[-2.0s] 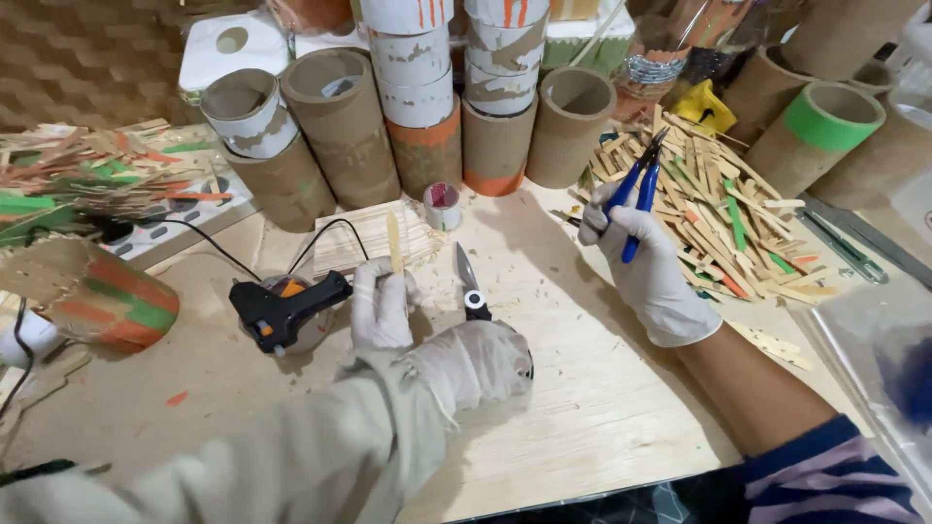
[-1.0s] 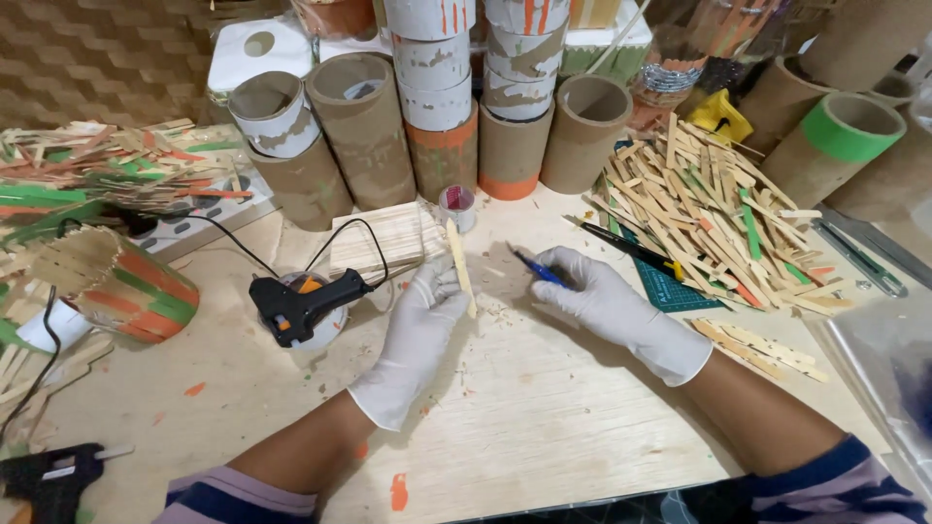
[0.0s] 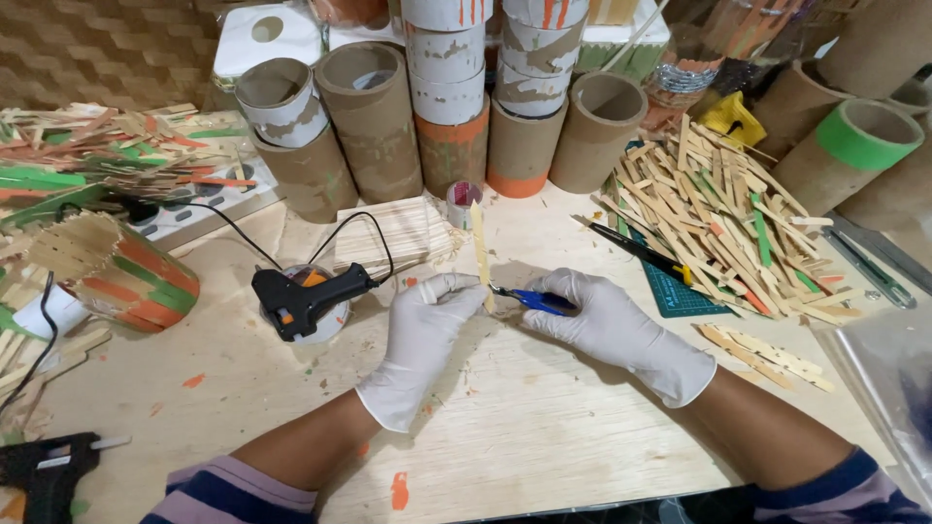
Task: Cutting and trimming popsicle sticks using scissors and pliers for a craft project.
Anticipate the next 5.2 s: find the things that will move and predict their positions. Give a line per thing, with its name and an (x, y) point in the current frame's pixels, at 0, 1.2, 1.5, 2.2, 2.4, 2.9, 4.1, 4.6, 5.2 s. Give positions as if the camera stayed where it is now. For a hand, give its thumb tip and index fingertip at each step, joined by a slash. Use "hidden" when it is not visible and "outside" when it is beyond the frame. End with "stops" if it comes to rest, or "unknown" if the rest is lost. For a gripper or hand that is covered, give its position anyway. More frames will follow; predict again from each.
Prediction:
notched wooden popsicle stick: (484, 259) (486, 264) (485, 264) (484, 266) (483, 268) (514, 314) (536, 308) (542, 304) (538, 292)
blue-handled cutting pliers: (536, 300) (544, 302) (542, 305) (541, 306) (541, 308) (566, 321) (575, 271) (586, 257) (601, 246)
left hand: (483, 290)/(479, 281) (490, 298)/(489, 289) (493, 300)/(490, 290) (488, 298)/(491, 291) (494, 301)/(498, 301) (507, 361)/(508, 367) (517, 348)/(520, 340) (526, 343)/(528, 329) (498, 331)/(505, 315)
right hand: (516, 323)/(522, 290) (525, 319)/(522, 302) (529, 315)/(519, 299) (530, 318)/(523, 309) (526, 318)/(524, 306) (557, 347)/(550, 296) (543, 286)/(543, 279) (546, 273)/(556, 271) (562, 259)/(564, 251)

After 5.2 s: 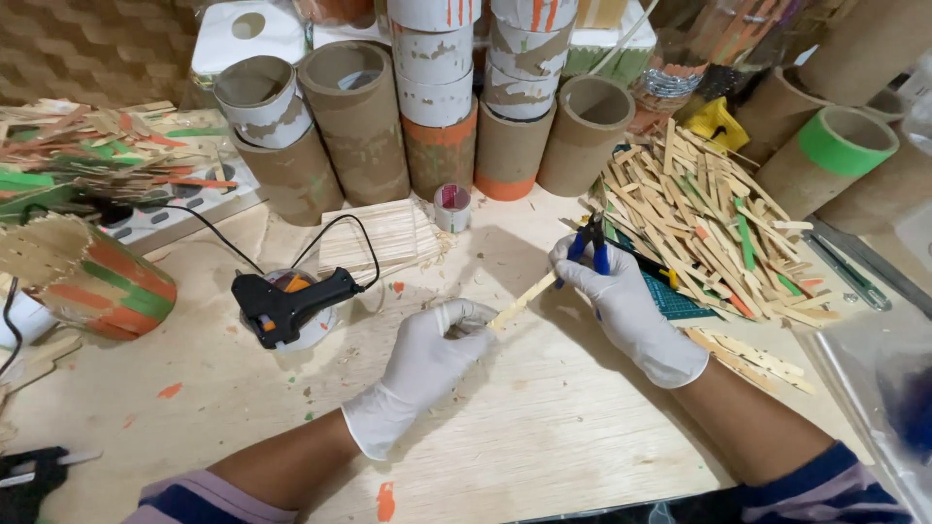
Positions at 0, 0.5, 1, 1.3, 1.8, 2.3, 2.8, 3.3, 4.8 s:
notched wooden popsicle stick: (527, 297) (507, 276) (504, 281) (488, 295) (447, 279) (488, 311) (494, 314) (517, 337) (507, 272)
blue-handled cutting pliers: (590, 250) (591, 251) (588, 258) (570, 267) (554, 282) (534, 303) (564, 278) (550, 325) (552, 284)
left hand: (487, 337)/(494, 320) (480, 293)/(474, 270) (397, 258)/(463, 265) (511, 329)/(502, 306) (468, 297)/(486, 310) (504, 343)/(505, 347) (505, 342)/(508, 339) (510, 363)/(495, 369) (496, 315)/(493, 309)
right hand: (551, 264)/(553, 256) (547, 270)/(552, 259) (546, 277)/(548, 268) (528, 290)/(533, 277) (536, 299)/(544, 261) (533, 313)/(529, 271) (534, 291)/(542, 260) (515, 334)/(516, 330) (527, 283)/(530, 261)

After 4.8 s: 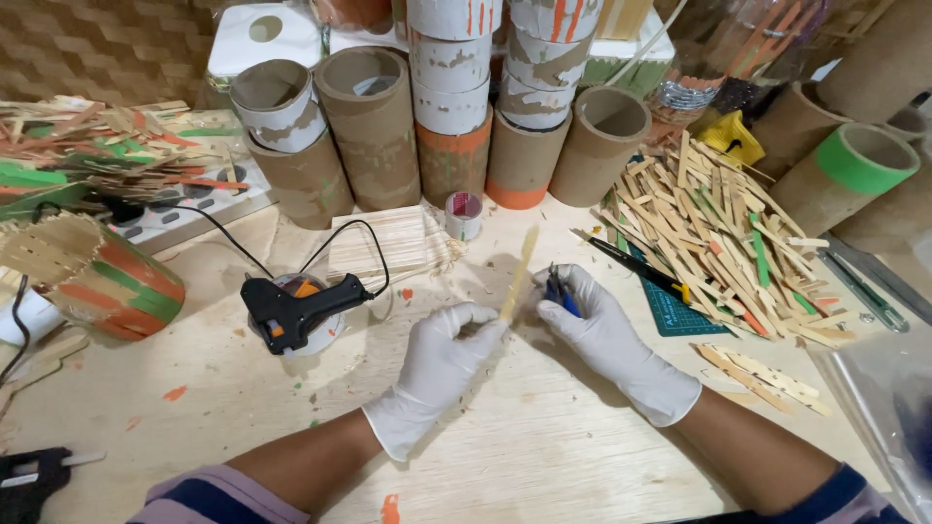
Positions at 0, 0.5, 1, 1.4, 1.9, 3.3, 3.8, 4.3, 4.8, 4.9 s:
notched wooden popsicle stick: (517, 284) (481, 257) (476, 256) (506, 270) (511, 272) (501, 278) (500, 281) (511, 295) (527, 305) (527, 305)
blue-handled cutting pliers: (562, 297) (538, 319) (539, 304) (536, 316) (541, 317) (541, 322) (542, 324) (567, 306) (561, 310) (559, 315)
left hand: (505, 328)/(502, 321) (479, 306)/(481, 302) (476, 305)/(475, 301) (495, 321)/(491, 315) (493, 324)/(493, 320) (496, 320)/(495, 310) (497, 325)/(496, 317) (499, 346)/(503, 353) (519, 352)/(520, 350) (518, 351)/(520, 348)
right hand: (537, 295)/(540, 273) (515, 347)/(529, 305) (519, 317)/(512, 284) (508, 326)/(509, 300) (522, 325)/(514, 299) (520, 333)/(515, 308) (516, 331)/(513, 318) (540, 314)/(539, 290) (531, 340)/(533, 331) (531, 341)/(527, 325)

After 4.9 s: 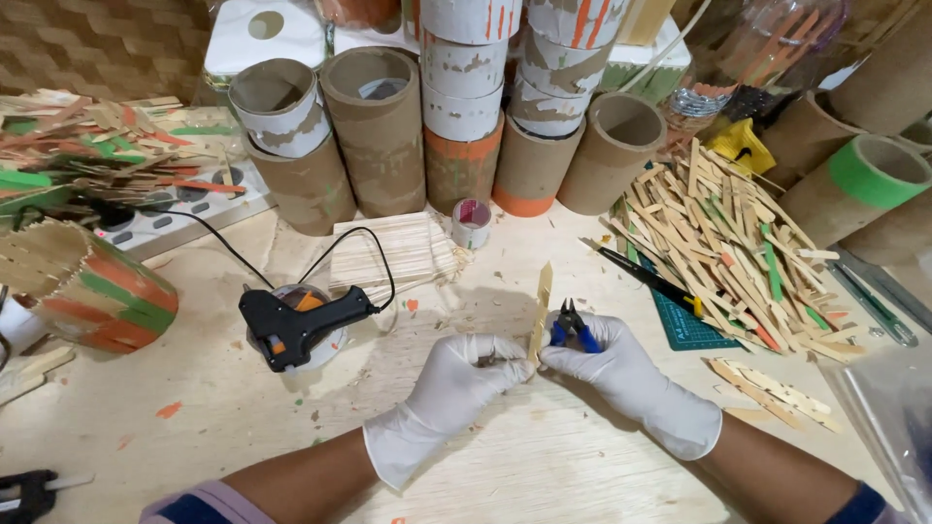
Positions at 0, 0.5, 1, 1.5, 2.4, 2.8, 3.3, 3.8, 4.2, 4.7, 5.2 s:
notched wooden popsicle stick: (540, 320) (537, 318) (533, 333) (511, 316) (513, 321) (512, 327) (508, 337) (504, 368) (515, 345) (526, 352) (526, 356)
blue-handled cutting pliers: (572, 330) (583, 315) (568, 331) (556, 340) (558, 341) (559, 344) (558, 347) (555, 355) (573, 321) (565, 321) (561, 339)
left hand: (531, 368)/(533, 365) (524, 361)/(523, 356) (524, 361)/(528, 357) (509, 344)/(504, 323) (509, 349)/(511, 333) (510, 354)/(511, 338) (504, 338)/(504, 340) (503, 359)/(510, 359) (516, 344)/(511, 343) (520, 355)/(523, 347) (521, 358)/(524, 354)
right hand: (544, 357)/(539, 341) (554, 328)/(548, 313) (541, 344)/(532, 330) (539, 346)/(547, 339) (536, 346)/(553, 344) (538, 348)/(554, 355) (533, 358)/(548, 345) (547, 374)/(551, 332) (535, 325)/(539, 310) (525, 338)/(533, 332) (512, 354)/(524, 348)

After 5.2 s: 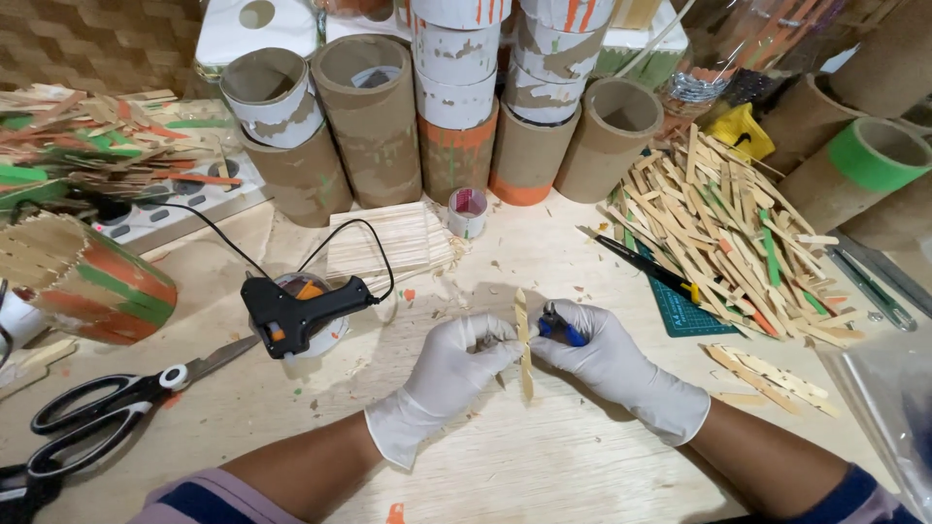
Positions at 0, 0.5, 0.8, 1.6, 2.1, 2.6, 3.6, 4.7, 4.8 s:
notched wooden popsicle stick: (524, 345) (499, 324) (508, 331) (507, 338) (506, 341) (511, 341) (505, 344) (496, 302) (495, 302)
blue-handled cutting pliers: (559, 327) (551, 325) (552, 323) (554, 328) (555, 331) (555, 331) (562, 308) (579, 290) (579, 290)
left hand: (519, 347)/(523, 343) (498, 325)/(496, 324) (506, 339)/(502, 335) (504, 343)/(504, 339) (503, 345)/(505, 340) (507, 343)/(508, 332) (504, 332)/(501, 330) (478, 305)/(476, 291) (476, 304)/(475, 291)
right hand: (511, 343)/(522, 337) (526, 339)/(534, 322) (528, 333)/(539, 316) (535, 333)/(548, 330) (536, 334)/(554, 338) (537, 334)/(563, 331) (539, 318)/(554, 297) (532, 332)/(542, 337) (531, 331)/(545, 333)

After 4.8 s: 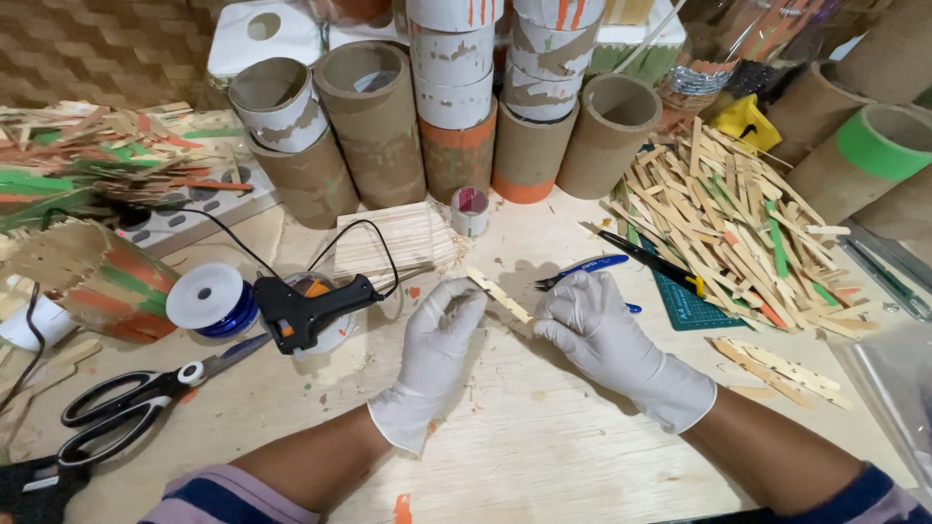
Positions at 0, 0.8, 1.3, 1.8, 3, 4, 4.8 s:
notched wooden popsicle stick: (499, 297) (495, 302) (496, 311) (498, 312) (492, 308) (512, 284) (528, 271)
left hand: (481, 299)/(479, 286) (487, 301)/(484, 299) (488, 299)/(490, 307) (496, 294)/(499, 293) (496, 308)/(500, 297) (478, 292)/(487, 299) (482, 298)/(484, 285)
right hand: (535, 324)/(549, 327) (532, 328)/(549, 327) (524, 347)/(542, 331) (532, 341)/(540, 338) (525, 339)/(530, 334) (555, 293)/(555, 287) (578, 269)/(580, 263)

